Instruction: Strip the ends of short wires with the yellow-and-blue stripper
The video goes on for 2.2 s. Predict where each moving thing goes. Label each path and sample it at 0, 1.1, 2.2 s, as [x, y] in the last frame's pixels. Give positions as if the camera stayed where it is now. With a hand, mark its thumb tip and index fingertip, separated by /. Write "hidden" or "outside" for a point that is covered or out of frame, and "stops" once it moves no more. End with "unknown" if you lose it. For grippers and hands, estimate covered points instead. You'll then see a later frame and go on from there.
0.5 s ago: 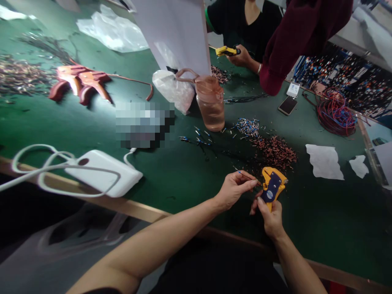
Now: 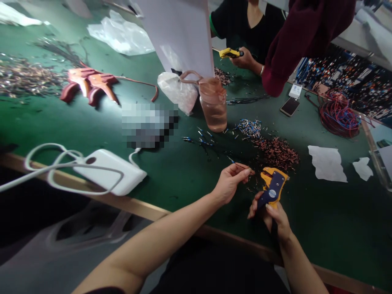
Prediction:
small bunch of short wires: [241, 166] [242, 167] [249, 179]
left hand: [253, 171]/[249, 171] [254, 173]/[250, 173] [261, 185]/[257, 184]
right hand: [267, 207]/[256, 198] [262, 210]/[259, 214] [257, 199]/[253, 205]

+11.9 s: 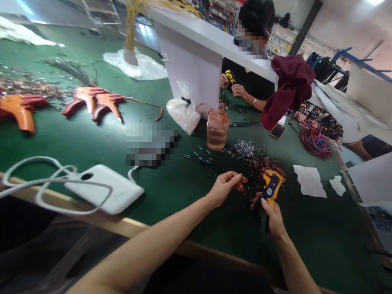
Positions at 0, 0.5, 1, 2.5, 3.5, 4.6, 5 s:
yellow-and-blue wire stripper: [270, 189] [265, 189] [265, 191] [264, 199] [269, 195] stops
small bunch of short wires: [241, 179] [244, 184] [244, 183] [241, 178] [239, 175] [248, 188] [240, 175]
left hand: [244, 175]/[242, 181] [247, 181]/[246, 187] [247, 181]/[246, 187] [243, 176]/[241, 180] [242, 173]/[241, 177] [250, 187]/[250, 192] [241, 172]/[240, 178]
right hand: [261, 199]/[257, 195] [256, 198]/[253, 196] [255, 200]/[252, 197] [263, 212]/[248, 213] [260, 204]/[254, 199] [257, 199]/[254, 212] [265, 205]/[252, 207]

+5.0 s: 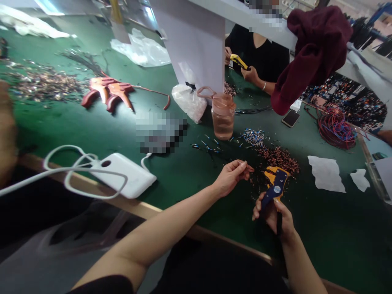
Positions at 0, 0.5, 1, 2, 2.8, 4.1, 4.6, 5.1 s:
yellow-and-blue wire stripper: [277, 188] [272, 193] [272, 196] [274, 187] [275, 189] [273, 191] [271, 190] [266, 190]
small bunch of short wires: [247, 167] [248, 168] [249, 170] [252, 174] [257, 184] [250, 173] [248, 170] [252, 174]
left hand: [249, 164]/[248, 169] [249, 166]/[248, 171] [250, 168]/[250, 173] [255, 174]/[256, 176] [262, 185]/[261, 187] [254, 172]/[253, 176] [252, 169]/[251, 172] [256, 175]/[254, 177]
right hand: [274, 199]/[261, 199] [271, 208]/[255, 207] [265, 207]/[257, 213] [264, 195]/[261, 192] [264, 194]/[261, 205] [266, 203]/[261, 213] [261, 200]/[259, 194] [256, 200]/[255, 195]

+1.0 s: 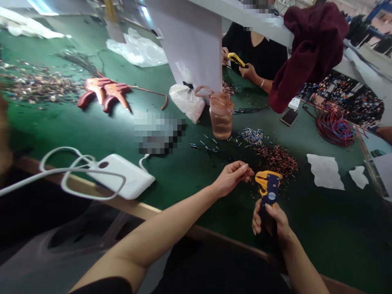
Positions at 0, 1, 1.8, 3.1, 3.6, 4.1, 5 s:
yellow-and-blue wire stripper: [271, 194] [273, 185] [275, 187] [273, 189] [271, 188] [265, 188] [270, 187]
small bunch of short wires: [248, 169] [251, 173] [256, 183] [250, 172] [247, 169] [251, 173] [253, 177]
left hand: [249, 167]/[249, 172] [254, 173]/[255, 175] [261, 184]/[261, 185] [253, 171]/[252, 175] [251, 168]/[250, 171] [255, 173]/[253, 176] [258, 178]/[256, 181]
right hand: [265, 205]/[257, 211] [264, 194]/[260, 190] [263, 193]/[261, 203] [266, 201]/[261, 211] [261, 199]/[258, 193] [255, 199]/[254, 194] [259, 195]/[257, 190]

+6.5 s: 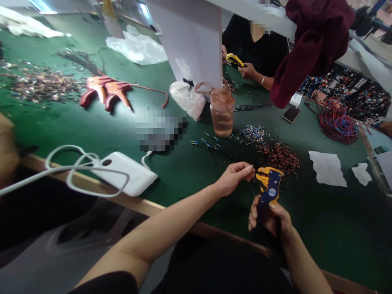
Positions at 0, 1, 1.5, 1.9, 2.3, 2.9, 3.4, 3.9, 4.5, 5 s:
small bunch of short wires: [251, 169] [251, 169] [256, 178] [256, 180] [249, 167] [251, 169] [250, 169] [254, 173] [256, 180] [248, 167]
left hand: [254, 168]/[253, 173] [256, 168]/[252, 172] [263, 179]/[259, 184] [263, 181]/[260, 185] [253, 166]/[252, 169] [255, 170]/[253, 173] [256, 169]/[252, 172] [260, 173]/[255, 178] [264, 181]/[258, 186] [254, 165]/[252, 169]
right hand: [270, 206]/[255, 205] [265, 195]/[261, 189] [260, 193]/[257, 192] [265, 192]/[263, 203] [274, 199]/[259, 198] [267, 203]/[256, 208] [268, 203]/[257, 197] [260, 197]/[256, 191] [260, 193]/[257, 200] [272, 199]/[258, 197]

